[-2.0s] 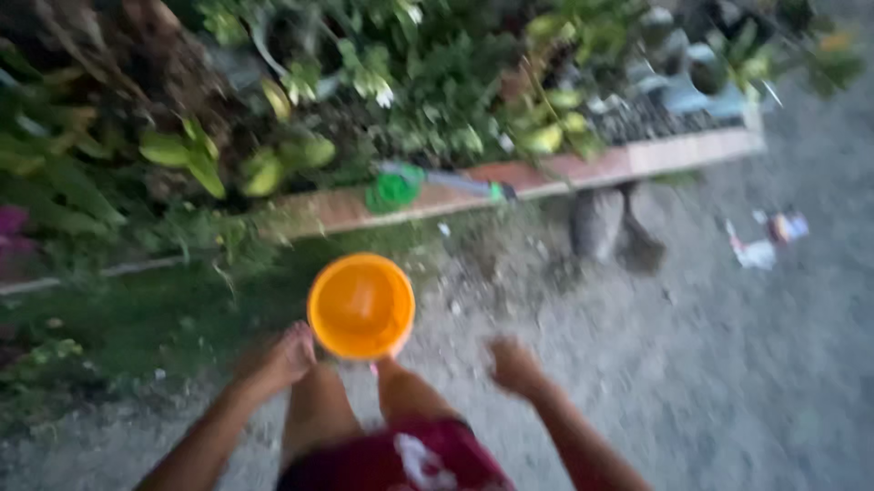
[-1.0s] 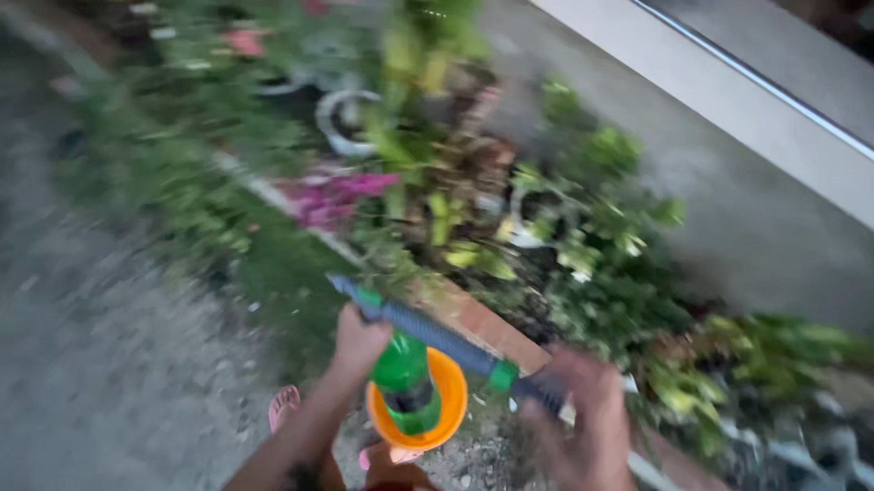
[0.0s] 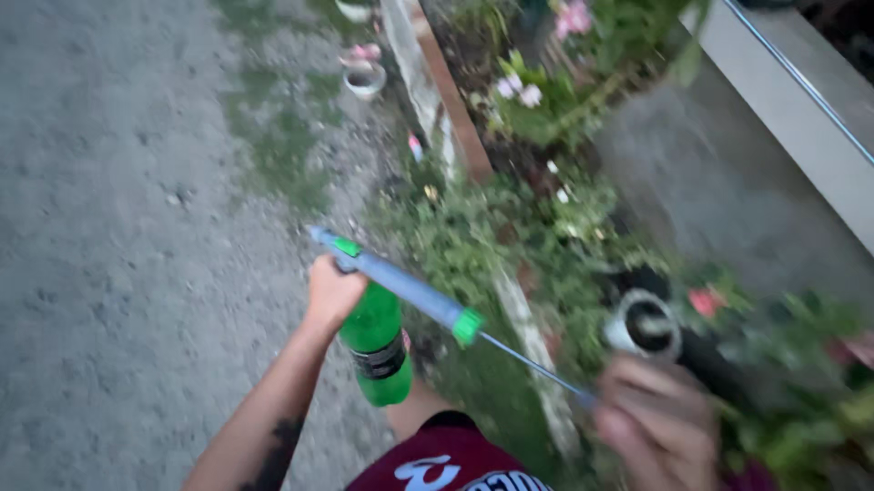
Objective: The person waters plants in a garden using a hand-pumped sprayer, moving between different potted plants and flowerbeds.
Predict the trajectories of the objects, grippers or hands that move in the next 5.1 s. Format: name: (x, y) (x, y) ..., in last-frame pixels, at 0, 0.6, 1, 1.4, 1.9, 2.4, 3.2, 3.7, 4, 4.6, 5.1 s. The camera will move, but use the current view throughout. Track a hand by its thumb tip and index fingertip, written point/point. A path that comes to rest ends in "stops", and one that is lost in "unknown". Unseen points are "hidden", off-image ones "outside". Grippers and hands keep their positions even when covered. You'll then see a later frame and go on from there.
green bottle pump sprayer: (374, 316) (353, 142) (367, 33) outside outside outside outside outside outside outside outside
left hand: (374, 263)/(371, 259) (360, 113)/(351, 110) (399, 9)/(398, 15) outside outside outside outside outside outside outside outside
right hand: (593, 409)/(597, 418) (428, 103)/(436, 122) outside/(418, 33) outside outside outside outside outside outside outside outside

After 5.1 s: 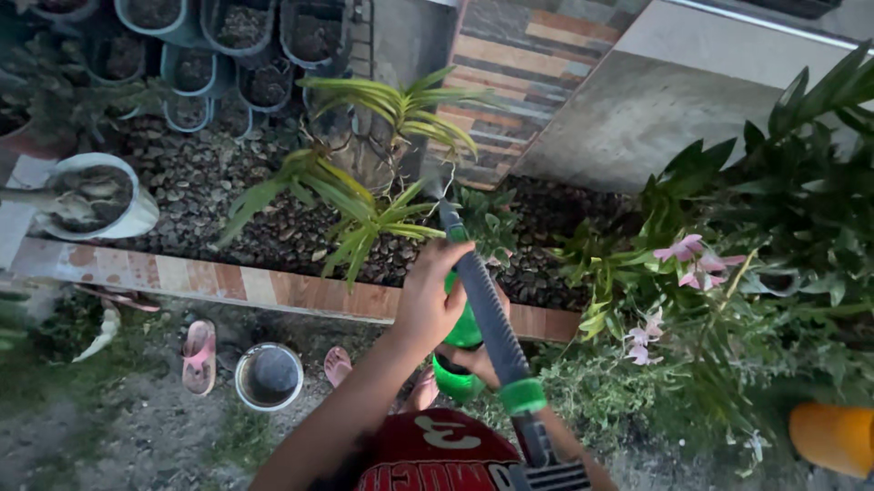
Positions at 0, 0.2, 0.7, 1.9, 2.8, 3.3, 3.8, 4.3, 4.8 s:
green bottle pump sprayer: (470, 321) (471, 325) (472, 329) (458, 294) (449, 319) (452, 318) (412, 299) (383, 307) (403, 299)
left hand: (464, 277)/(468, 241) (467, 278)/(472, 246) (471, 280)/(473, 253) (445, 255)/(434, 227) (436, 286)/(428, 259) (443, 284)/(439, 256) (414, 263)/(414, 233) (387, 267)/(388, 237) (410, 259)/(415, 228)
right hand: (436, 347)/(483, 278) (436, 353)/(485, 284) (443, 358)/(481, 293) (434, 341)/(479, 270) (430, 365)/(467, 294) (427, 358)/(462, 293) (377, 338)/(443, 291) (345, 345)/(420, 302) (359, 333)/(435, 288)

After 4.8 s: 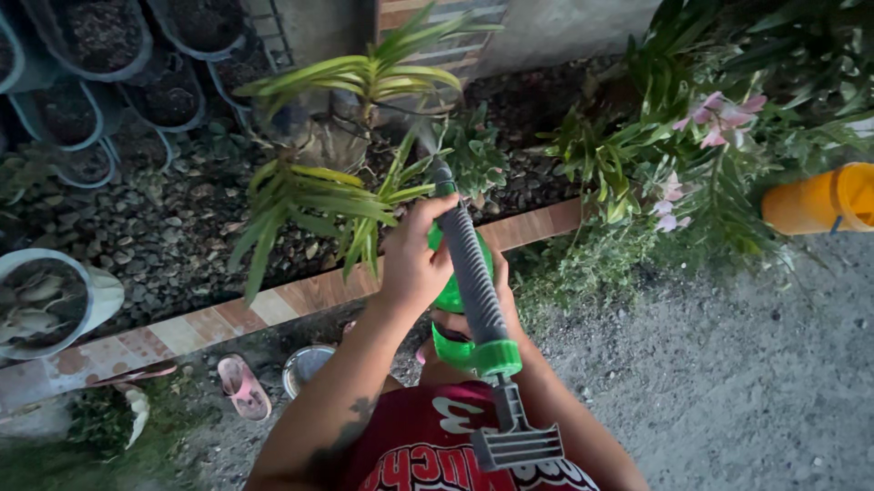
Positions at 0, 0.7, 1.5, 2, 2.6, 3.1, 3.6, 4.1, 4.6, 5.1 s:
green bottle pump sprayer: (464, 270) (485, 285) (492, 308) (494, 318) (439, 359) (438, 356) (473, 366) (499, 308) (419, 328) (378, 332)
left hand: (455, 229)/(451, 198) (476, 249)/(475, 221) (483, 273)/(480, 247) (485, 284)/(484, 258) (419, 335)/(398, 314) (415, 335)/(396, 320) (446, 349)/(428, 329) (485, 280)/(478, 260) (402, 304)/(380, 281) (363, 297)/(349, 275)
right hand: (434, 318)/(481, 240) (461, 333)/(504, 263) (471, 352)/(509, 286) (473, 358)/(515, 298) (447, 401)/(458, 323) (451, 399)/(458, 318) (483, 405)/(481, 326) (490, 350)/(516, 283) (412, 376)/(442, 296) (385, 342)/(406, 305)

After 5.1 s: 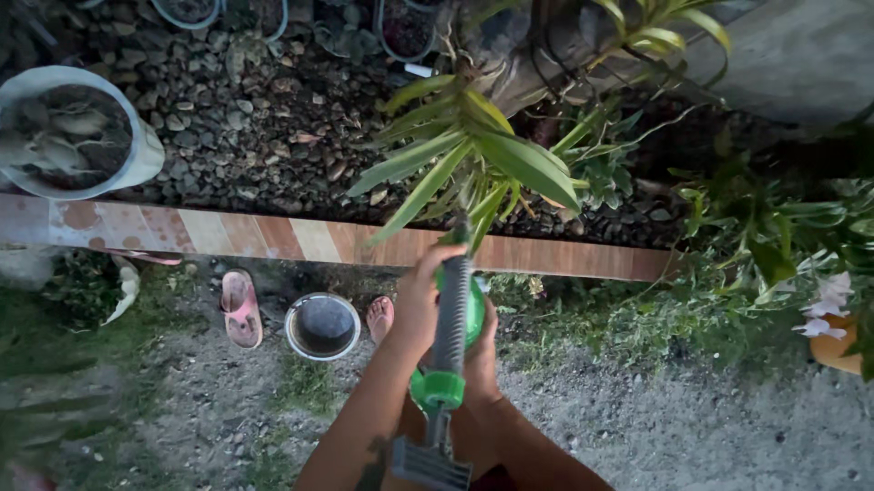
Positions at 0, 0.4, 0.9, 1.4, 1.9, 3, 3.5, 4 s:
green bottle pump sprayer: (457, 314) (456, 311) (491, 334) (516, 331) (502, 313) (454, 315) (451, 330) (440, 318)
left hand: (463, 275)/(463, 248) (456, 275)/(454, 250) (505, 298)/(488, 264) (521, 295)/(514, 267) (506, 280)/(508, 258) (458, 280)/(454, 253) (467, 292)/(463, 268) (451, 277)/(446, 257)
right hand: (455, 324)/(480, 292) (422, 343)/(480, 291) (469, 345)/(510, 296) (489, 359)/(539, 291) (470, 347)/(525, 296) (424, 357)/(481, 290) (417, 364)/(481, 315) (412, 361)/(468, 293)

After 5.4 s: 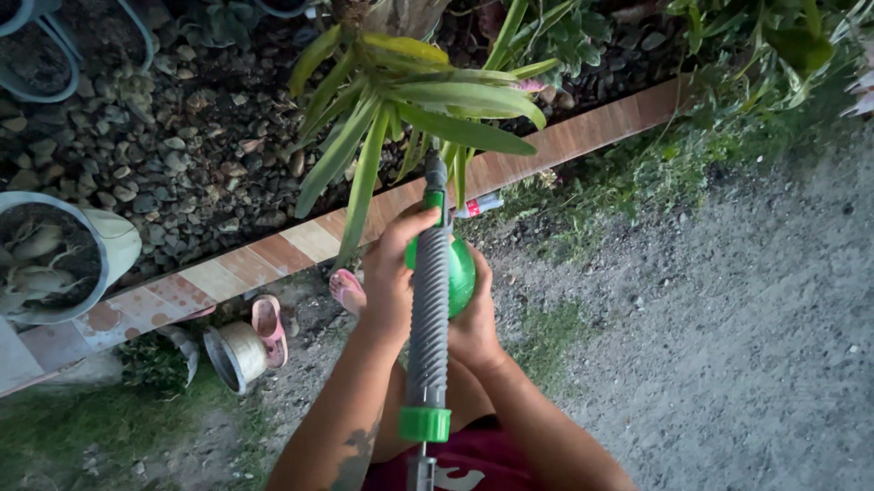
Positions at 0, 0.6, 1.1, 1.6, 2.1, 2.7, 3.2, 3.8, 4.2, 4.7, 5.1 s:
green bottle pump sprayer: (438, 280) (424, 287) (435, 292) (494, 284) (494, 325) (526, 342) (518, 337) (481, 334) (444, 346) (457, 287) (420, 279)
left hand: (445, 242)/(430, 214) (416, 250)/(395, 224) (428, 259)/(408, 230) (505, 255)/(487, 223) (500, 307)/(477, 277) (536, 320)/(514, 291) (522, 302)/(499, 281) (472, 298)/(445, 270) (425, 310)/(396, 285) (454, 230)/(423, 197) (403, 209)/(369, 182)
right hand: (409, 315)/(473, 246) (408, 334)/(453, 252) (415, 335)/(455, 252) (465, 333)/(524, 242) (473, 359)/(519, 262) (490, 375)/(563, 270) (491, 373)/(554, 267) (459, 378)/(522, 273) (445, 392)/(481, 289) (442, 336)/(510, 241) (419, 333)/(479, 227)

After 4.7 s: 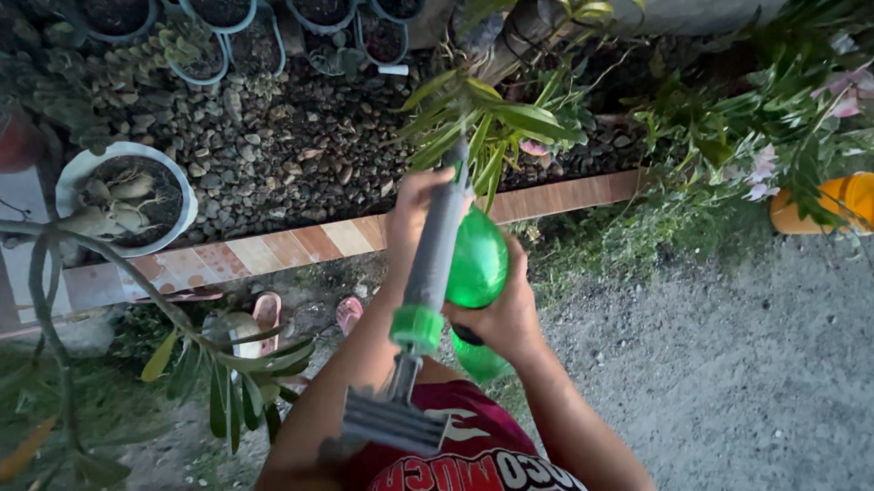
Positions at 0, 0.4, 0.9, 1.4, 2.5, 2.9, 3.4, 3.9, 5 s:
green bottle pump sprayer: (463, 259) (434, 249) (410, 280) (447, 238) (448, 219) (469, 229) (480, 261) (514, 264) (536, 260)
left hand: (469, 206)/(451, 175) (432, 187)/(411, 162) (400, 222)/(377, 203) (450, 174)/(426, 150) (447, 151)/(422, 127) (478, 170)/(441, 139) (511, 210)/(499, 210) (547, 208)/(524, 208) (526, 181)/(498, 181)
right hand: (443, 310)/(507, 234) (424, 301)/(484, 220) (400, 333)/(448, 245) (434, 291)/(492, 209) (434, 273)/(489, 186) (439, 277)/(500, 195) (691, 346)/(724, 310) outside/(648, 429) (652, 347)/(651, 355)

